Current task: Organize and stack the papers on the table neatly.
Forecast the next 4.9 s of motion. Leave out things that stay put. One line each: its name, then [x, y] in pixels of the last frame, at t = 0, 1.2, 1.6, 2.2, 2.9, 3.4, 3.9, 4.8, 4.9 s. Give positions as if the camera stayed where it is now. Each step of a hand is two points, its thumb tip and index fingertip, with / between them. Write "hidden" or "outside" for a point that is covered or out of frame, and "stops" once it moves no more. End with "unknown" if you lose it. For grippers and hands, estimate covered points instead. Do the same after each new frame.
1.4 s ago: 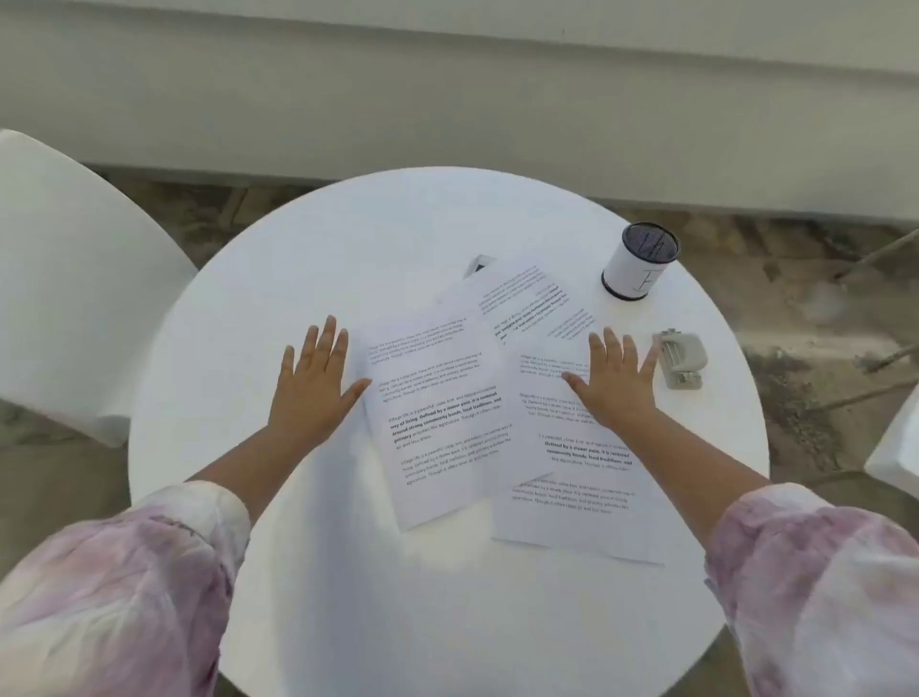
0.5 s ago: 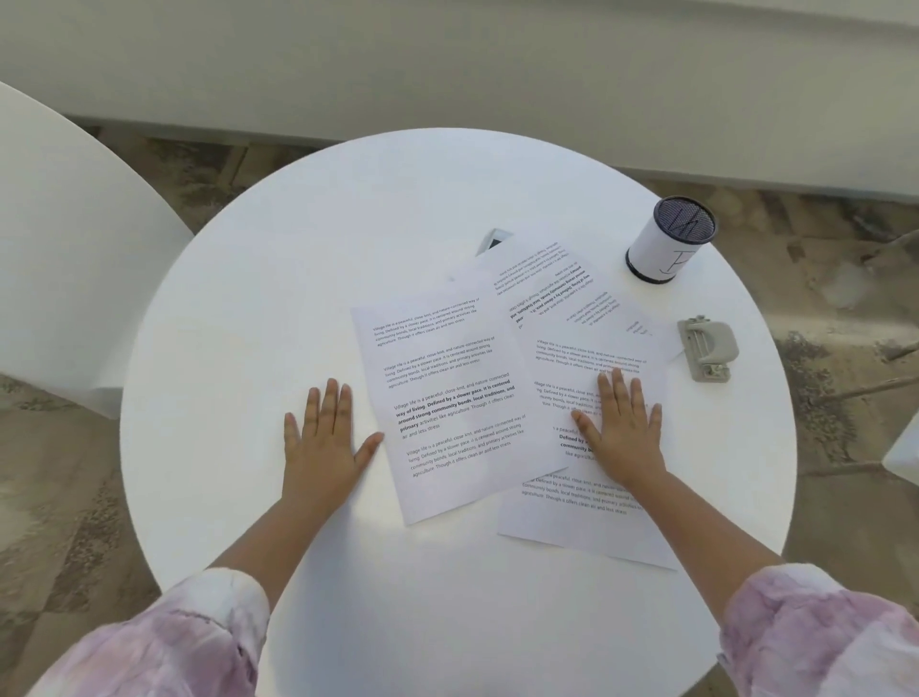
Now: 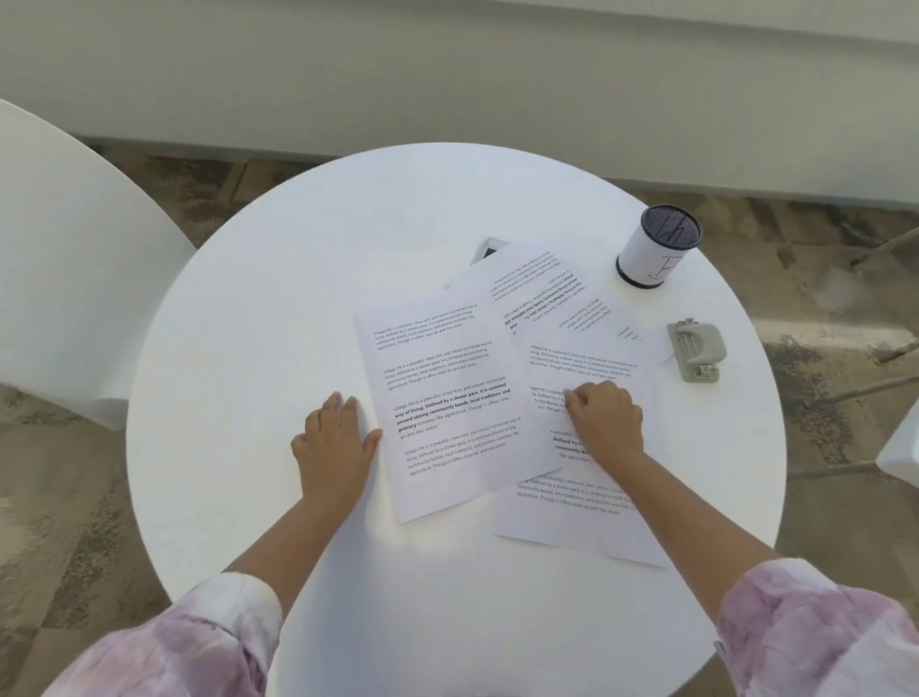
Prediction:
printed paper sheet: [455, 398] [457, 402] [456, 399] [450, 415] [461, 425] [455, 416] [398, 432] hidden hidden
printed paper sheet: [580, 448] [580, 448] [580, 448] [613, 439] [625, 439] [673, 292] [497, 431] [541, 312] [547, 301]
left hand: [373, 430]/[346, 403] [408, 419]/[369, 407] [403, 408]/[390, 414] [376, 421]/[383, 421] [388, 436]/[400, 427] [371, 429]/[390, 420] [381, 414]/[398, 423] [402, 339]/[414, 325] [410, 337]/[418, 317]
right hand: [570, 387]/[577, 401] [506, 392]/[521, 388] [506, 406]/[522, 392] [611, 447]/[680, 457] [603, 421]/[623, 402] [663, 310]/[689, 289] [522, 413]/[540, 395] [541, 328]/[548, 316] [535, 323]/[543, 309]

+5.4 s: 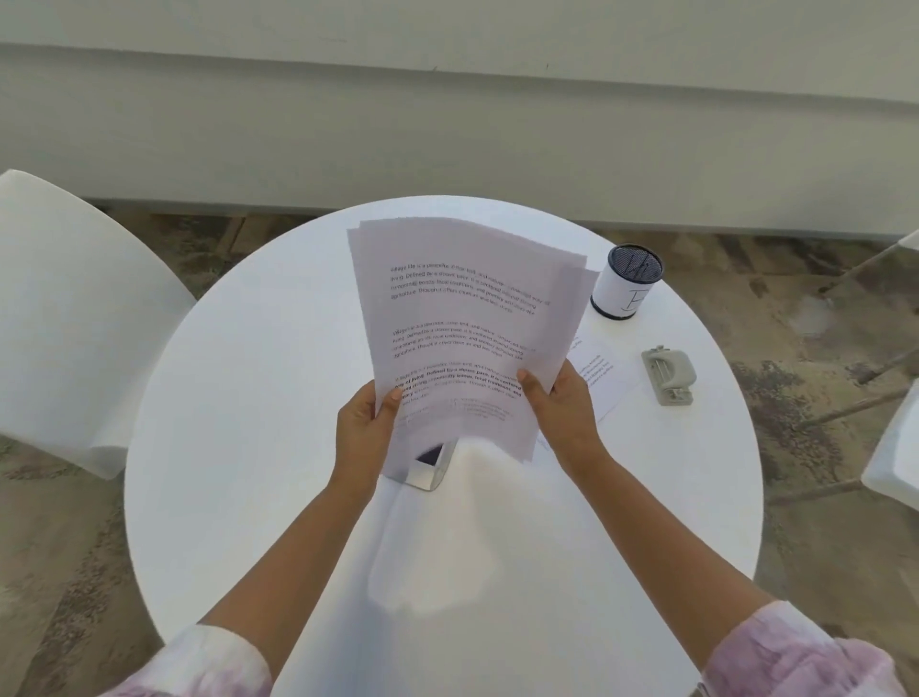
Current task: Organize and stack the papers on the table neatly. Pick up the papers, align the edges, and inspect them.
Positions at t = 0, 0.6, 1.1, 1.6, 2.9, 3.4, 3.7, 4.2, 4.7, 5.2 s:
printed paper sheet: [464, 338] [458, 350] [396, 409] [394, 436] hidden hidden hidden hidden hidden hidden
printed paper sheet: [595, 369] [595, 369] [595, 369] [530, 358] [432, 390] [433, 319] [441, 348] [448, 344] [410, 306] [401, 324]
left hand: [398, 387]/[406, 377] [391, 378]/[399, 373] [340, 428]/[341, 420] [344, 451]/[346, 440] [384, 423]/[389, 409] [383, 365]/[383, 340] [392, 352]/[394, 331] [394, 358]/[403, 344] [368, 348]/[374, 324] [369, 361]/[361, 335]
right hand: [519, 369]/[520, 351] [515, 357]/[520, 338] [544, 465]/[572, 412] [568, 437]/[571, 431] [516, 415]/[529, 384] [515, 366]/[509, 349] [517, 356]/[514, 332] [527, 365]/[521, 375] [507, 381]/[562, 362] [506, 382]/[509, 363]

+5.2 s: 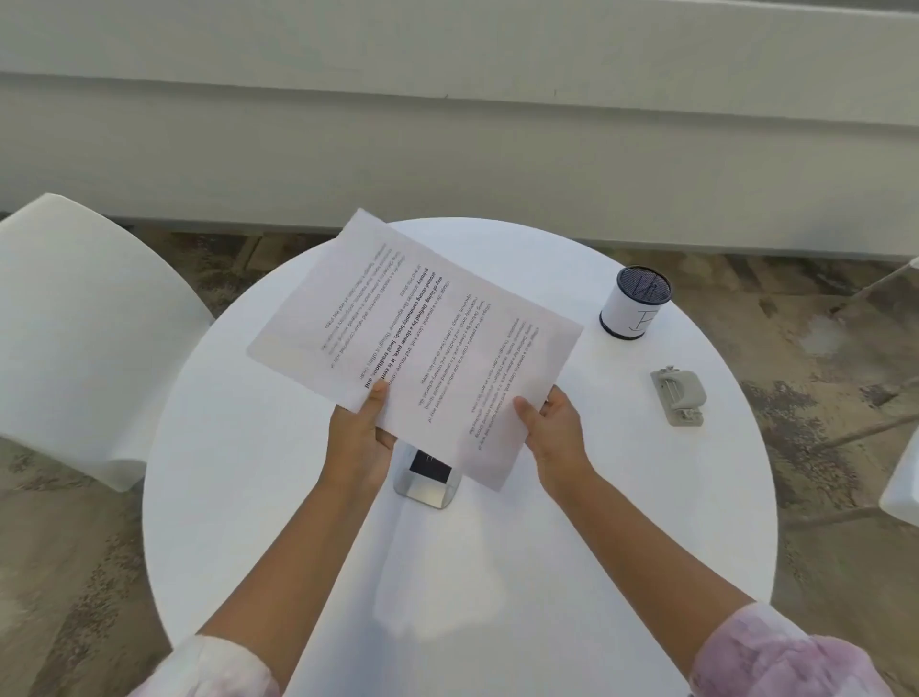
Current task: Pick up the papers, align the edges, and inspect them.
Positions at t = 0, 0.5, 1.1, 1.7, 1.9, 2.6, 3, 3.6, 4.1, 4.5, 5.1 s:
printed paper sheet: [421, 345] [480, 361] [458, 384] [455, 380] [435, 394] [474, 356] [462, 361] [456, 359] [428, 351] [455, 375] [455, 370]
left hand: [385, 379]/[377, 354] [352, 362]/[376, 359] [376, 386]/[377, 378] [362, 380]/[377, 376] [361, 388]/[376, 381] [366, 404]/[369, 377] [384, 375]/[396, 363] [390, 359]/[397, 350] [370, 374]/[370, 354] [347, 380]/[348, 373] [375, 412]/[378, 384]
right hand: [517, 401]/[520, 382] [577, 387]/[576, 365] [550, 390]/[556, 370] [560, 389]/[571, 367] [552, 406]/[567, 413] [543, 404]/[531, 387] [546, 391]/[534, 390] [535, 378]/[526, 365] [516, 417]/[515, 407] [560, 409]/[553, 399] [561, 393]/[554, 375]

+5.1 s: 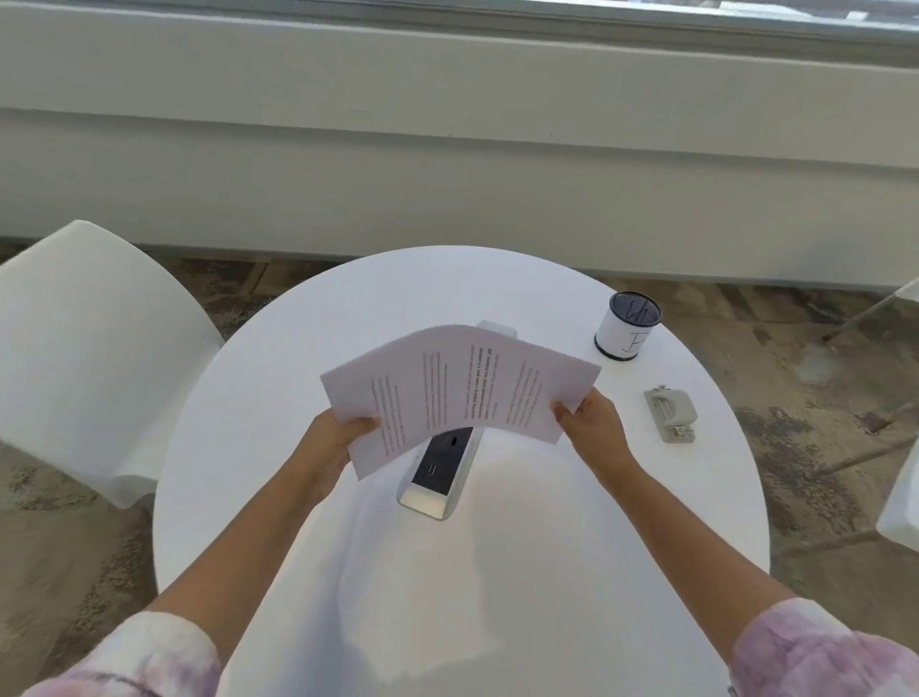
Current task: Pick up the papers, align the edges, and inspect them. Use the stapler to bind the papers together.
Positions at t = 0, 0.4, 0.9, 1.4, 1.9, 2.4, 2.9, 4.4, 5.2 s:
printed paper sheet: [458, 384] [459, 389] [450, 423] [498, 432] [538, 460] [558, 437] [556, 436] [556, 466] [557, 469]
gray hole punch: [671, 412] [671, 412] [671, 412] [671, 412] [671, 412] [674, 411] [662, 423] [621, 445] [619, 453]
left hand: [383, 420]/[386, 395] [389, 414]/[393, 396] [395, 417]/[403, 409] [438, 469]/[434, 449] [470, 484]/[480, 478] [497, 487]/[506, 472] [506, 484]/[508, 471] [495, 495]/[475, 466] [500, 497]/[473, 468]
right hand: [557, 407]/[551, 390] [552, 404]/[543, 388] [559, 415]/[607, 410] [545, 446]/[552, 427] [587, 459]/[580, 442] [670, 408]/[685, 391] [663, 415]/[676, 412] [592, 398]/[592, 387] [579, 416]/[585, 386]

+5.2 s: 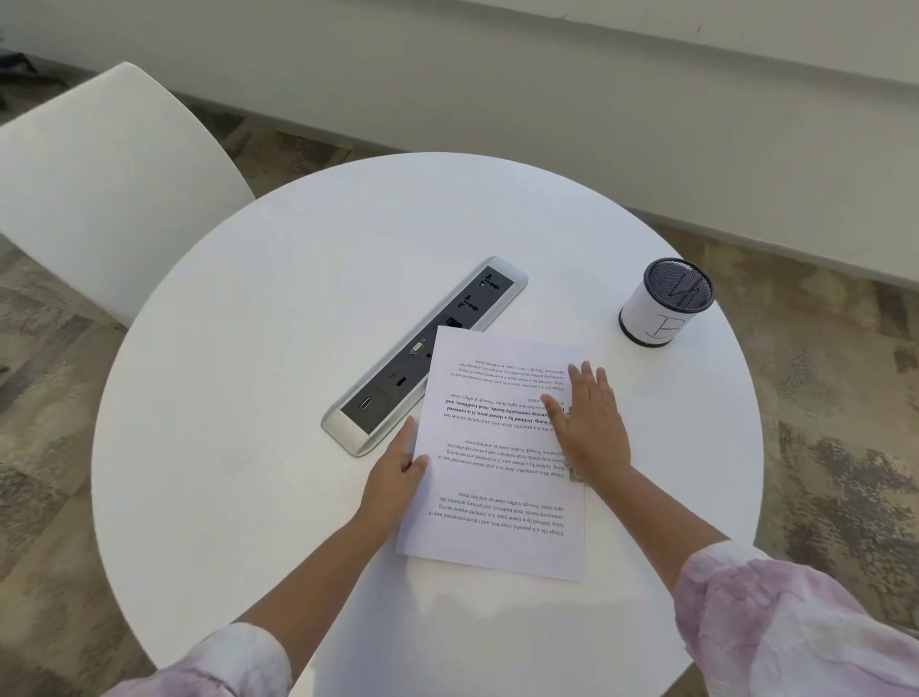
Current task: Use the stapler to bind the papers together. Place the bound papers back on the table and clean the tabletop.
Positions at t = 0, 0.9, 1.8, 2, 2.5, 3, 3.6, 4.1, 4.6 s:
printed paper sheet: [500, 446] [498, 432] [476, 442] [478, 442] [439, 422] [439, 418] [422, 397] [327, 305] [318, 315]
gray hole punch: [577, 453] [577, 443] [579, 446] [580, 445] [675, 414] [678, 406] stops
left hand: [422, 455]/[410, 415] [428, 450]/[415, 418] [404, 452]/[407, 424] [409, 463]/[415, 426] [360, 444]/[370, 414] [356, 442]/[365, 412] [351, 430]/[362, 404] [299, 376]/[311, 353] [289, 376]/[301, 364]
right hand: [547, 397]/[575, 364] [555, 398]/[561, 372] [587, 433]/[595, 438] [585, 432]/[590, 435] [692, 401]/[692, 405] [695, 392]/[695, 397] [519, 437]/[532, 428] [465, 384]/[453, 370] [453, 413]/[445, 390]

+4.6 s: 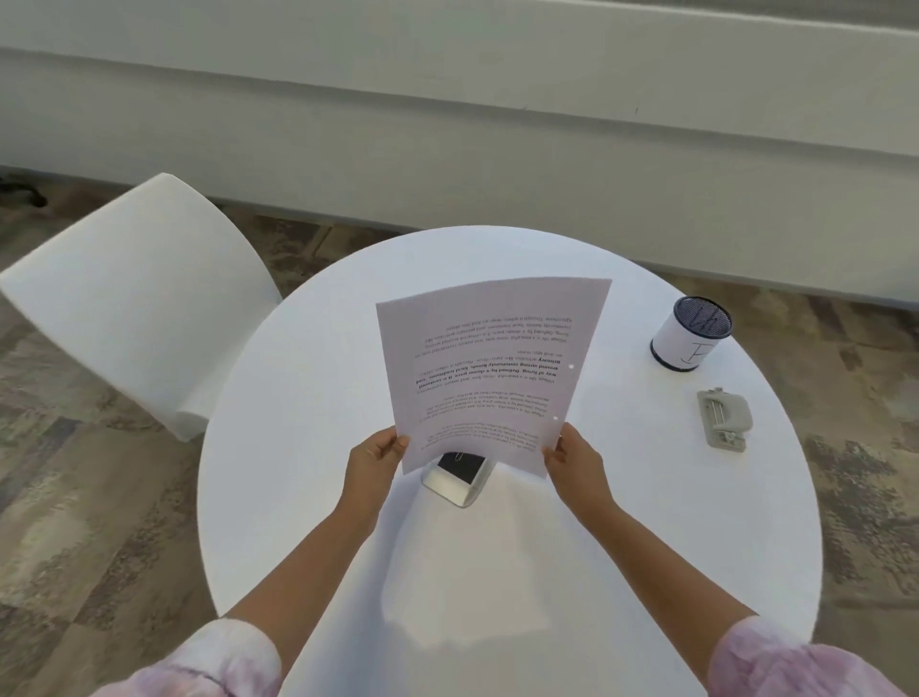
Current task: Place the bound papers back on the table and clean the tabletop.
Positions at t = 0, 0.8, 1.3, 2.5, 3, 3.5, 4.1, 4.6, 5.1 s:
printed paper sheet: [485, 374] [437, 338] [411, 310] [404, 305] stops
left hand: [403, 437]/[415, 424] [358, 373]/[361, 368] [335, 349]/[336, 338] [342, 329]/[320, 305] [421, 296]/[387, 251] [480, 310]/[442, 249] [586, 354]/[545, 298] [618, 452]/[573, 404] [595, 486]/[557, 455]
right hand: [553, 449]/[539, 431] [503, 399]/[490, 386] [464, 353]/[461, 340] [456, 339]/[468, 308] [497, 316]/[529, 264] [581, 323]/[631, 264] [675, 362]/[723, 300] [700, 445]/[707, 395] [686, 470]/[671, 451]

